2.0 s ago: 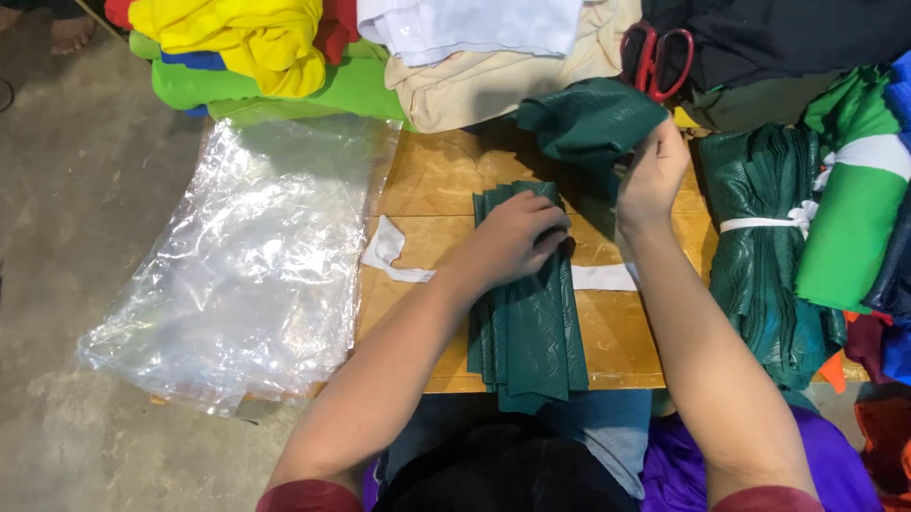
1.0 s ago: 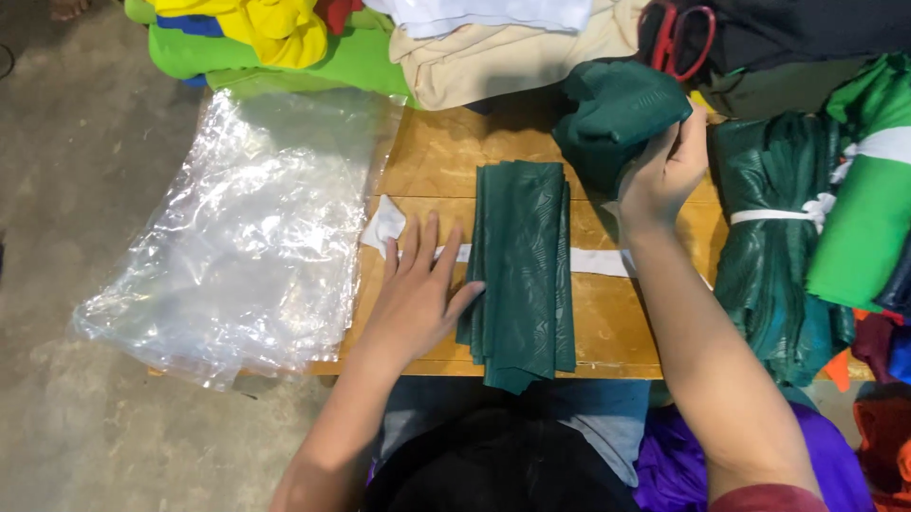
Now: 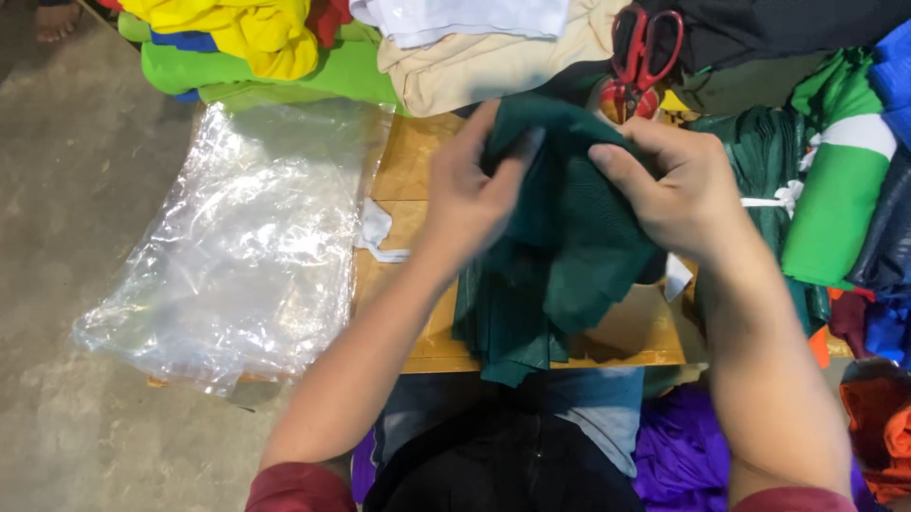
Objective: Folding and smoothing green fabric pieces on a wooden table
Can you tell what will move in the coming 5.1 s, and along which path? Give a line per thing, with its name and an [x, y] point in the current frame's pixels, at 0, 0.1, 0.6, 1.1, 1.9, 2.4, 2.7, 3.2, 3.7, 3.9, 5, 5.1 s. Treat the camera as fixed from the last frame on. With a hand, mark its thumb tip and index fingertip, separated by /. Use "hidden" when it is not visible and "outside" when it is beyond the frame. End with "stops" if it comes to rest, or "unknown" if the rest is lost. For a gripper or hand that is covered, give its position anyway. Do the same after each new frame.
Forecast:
dark green fabric piece: [572, 213] [579, 197] [553, 283] [521, 247] [491, 249] [489, 200] [532, 201] [577, 148] [508, 252] [516, 245] [529, 223] [522, 221]
dark green fabric piece: [572, 213] [579, 197] [554, 283] [521, 257] [489, 262] [487, 213] [532, 215] [578, 163] [508, 259] [516, 255] [523, 222] [521, 219]
left hand: [529, 139]/[537, 125] [532, 130]/[544, 122] [452, 207]/[465, 205] [438, 222]/[421, 210] [418, 225]/[415, 206] [435, 230]/[428, 209] [449, 241]/[442, 198] [424, 107]/[442, 112] [422, 148]/[442, 153] [434, 164]/[426, 162] [513, 292]/[509, 229] [498, 299]/[499, 252]
right hand: [599, 149]/[613, 172] [604, 172]/[604, 167] [624, 246]/[600, 223] [600, 205]/[609, 191] [481, 255]/[482, 206] [510, 192]/[497, 179] [565, 131]/[541, 122] [754, 55]/[729, 54] [597, 189]/[583, 170] [578, 186]/[567, 179] [621, 168]/[636, 151] [623, 165]/[637, 148]

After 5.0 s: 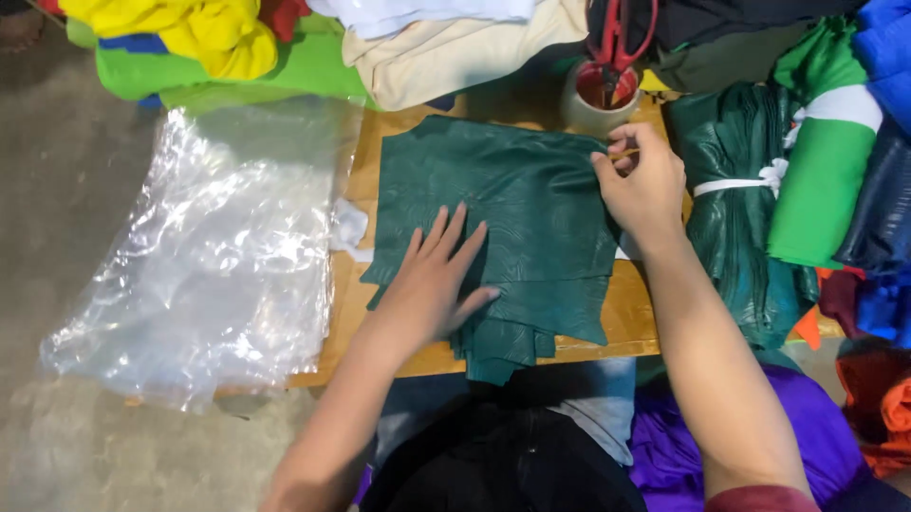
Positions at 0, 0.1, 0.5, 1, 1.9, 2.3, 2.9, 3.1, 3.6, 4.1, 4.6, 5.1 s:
dark green fabric piece: [505, 220] [498, 219] [480, 230] [470, 208] [480, 258] [487, 266] [483, 272] [477, 262] [460, 245] [498, 226] [487, 166] [522, 138]
dark green fabric piece: [498, 220] [496, 219] [487, 245] stops
left hand: [491, 293]/[484, 228] [474, 302]/[473, 253] [413, 289]/[420, 278] [394, 287]/[393, 265] [399, 276]/[407, 269] [408, 270]/[388, 263] [399, 264]/[396, 261] [406, 244]/[403, 242] [387, 216]/[397, 196] [460, 202]/[466, 169] [439, 164]/[441, 142] [432, 116]/[440, 98]
right hand: [598, 158]/[612, 140] [599, 155]/[612, 136] [516, 199]/[514, 195] [427, 283]/[424, 269] [456, 222]/[447, 221] [454, 228]/[448, 232] [459, 218]/[451, 223] [468, 204]/[459, 212] [458, 240]/[451, 219] [480, 196]/[470, 190] [535, 206]/[514, 173] [604, 179]/[602, 146]

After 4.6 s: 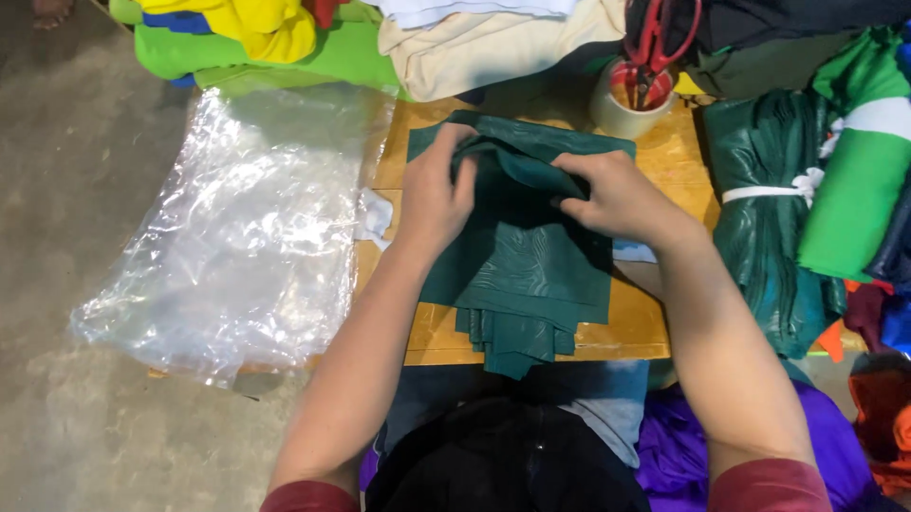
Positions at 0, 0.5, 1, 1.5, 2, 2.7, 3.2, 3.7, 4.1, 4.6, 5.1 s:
dark green fabric piece: [520, 164] [572, 137] [577, 168] [578, 147] [582, 114] [613, 87] [685, 94] [754, 101] [696, 145] [700, 142] [764, 150]
dark green fabric piece: [512, 249] [512, 249] [512, 249] [512, 249] [512, 249] [529, 224] [558, 224] [546, 234] [548, 236] [550, 220] [632, 180]
left hand: [472, 159]/[476, 137] [470, 110]/[480, 93] [484, 154]/[486, 145] [512, 112]/[505, 99] [545, 114]/[561, 98] [476, 177]/[481, 173] [484, 218]/[503, 198] [491, 211]/[502, 212] [493, 213]/[503, 211] [501, 177]/[499, 190] [503, 170]/[504, 161]
right hand: [564, 206]/[545, 172] [633, 183]/[634, 149] [602, 195]/[607, 163] [622, 163]/[618, 137] [561, 158]/[557, 94] [673, 25]/[707, 16] unknown

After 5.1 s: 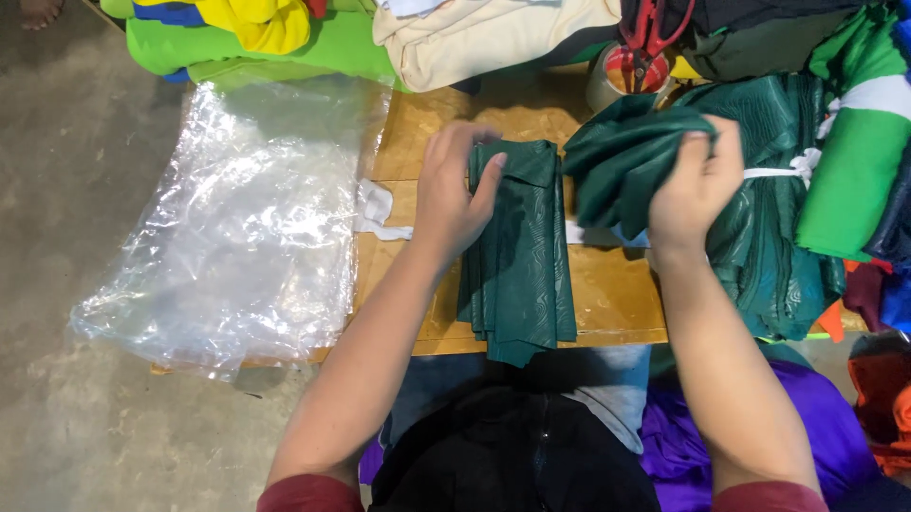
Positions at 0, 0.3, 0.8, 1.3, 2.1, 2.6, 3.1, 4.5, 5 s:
dark green fabric piece: [629, 164] [659, 143] [647, 136] [617, 164] [559, 183] [550, 169] [563, 174] [666, 143] [574, 240]
left hand: [500, 152]/[501, 144] [544, 218]/[557, 210] [552, 181]/[558, 158] [594, 203]/[566, 126] [515, 120]/[502, 141] [516, 126]/[500, 146] [488, 106]/[499, 103] [463, 143]/[468, 147] [454, 246]/[479, 181]
right hand: [696, 137]/[679, 133] [764, 135]/[749, 119] [730, 118]/[693, 134] [662, 116]/[667, 142] [604, 142]/[620, 129] [616, 145]/[606, 151] [663, 118]/[664, 112] [876, 57]/[853, 62] [715, 151]/[723, 150]

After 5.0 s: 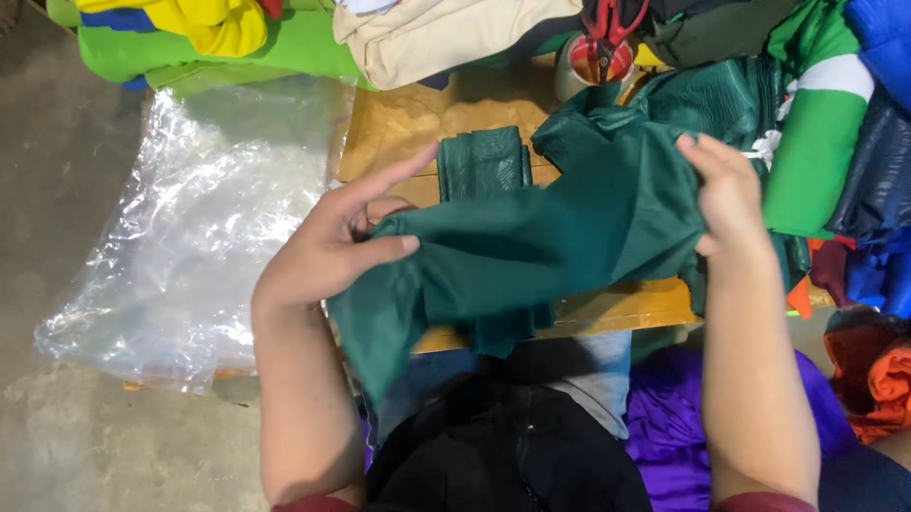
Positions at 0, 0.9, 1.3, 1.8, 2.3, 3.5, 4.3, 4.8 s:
dark green fabric piece: [548, 235] [552, 225] [564, 221] [552, 212] [558, 187] [576, 190] [578, 199] [581, 206]
left hand: [422, 246]/[445, 180] [594, 158]/[596, 101] [662, 108]/[638, 93] [568, 124]/[567, 123] [558, 70]/[548, 70] [486, 283]/[490, 266] [452, 291]/[465, 258] [433, 291]/[438, 276]
right hand: [683, 140]/[691, 139] [706, 167]/[681, 133] [695, 154]/[691, 151] [728, 154]/[703, 166] [757, 149]/[705, 145] [727, 144]/[721, 120] [783, 150]/[779, 120] [777, 164]/[767, 130]

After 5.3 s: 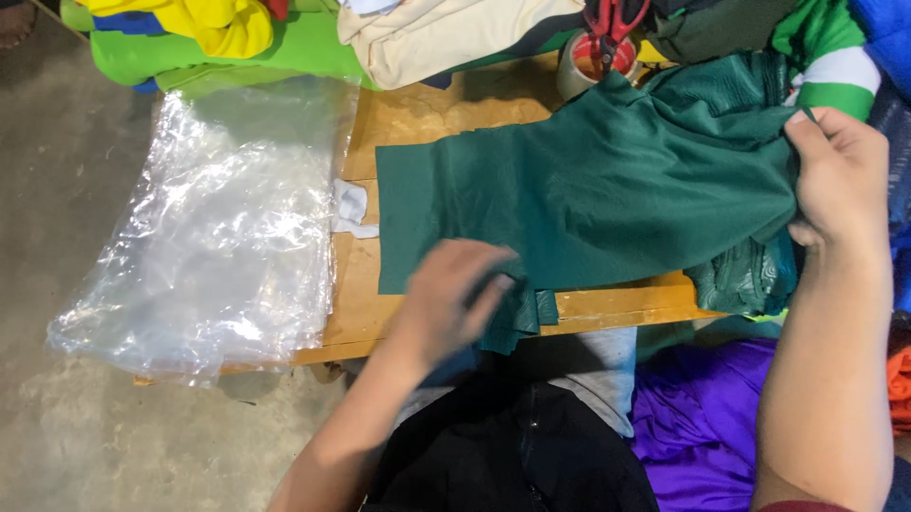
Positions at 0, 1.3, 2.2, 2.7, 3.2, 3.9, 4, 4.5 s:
dark green fabric piece: [591, 192] [541, 193] [452, 223] [455, 224] [457, 222] [456, 219] [455, 221] [450, 223]
left hand: [503, 281]/[506, 255] [561, 92]/[554, 96] [392, 253]/[388, 256] [415, 286]/[400, 289] [405, 273]/[381, 252] [384, 254]/[387, 253] [384, 255]/[385, 245] [377, 276]/[378, 258]
right hand: [792, 115]/[791, 141] [596, 251]/[594, 219] [452, 182]/[442, 168] [422, 147]/[409, 129] [435, 109]/[430, 109] [450, 84]/[437, 82] [449, 88]/[438, 88] [412, 91]/[406, 98]

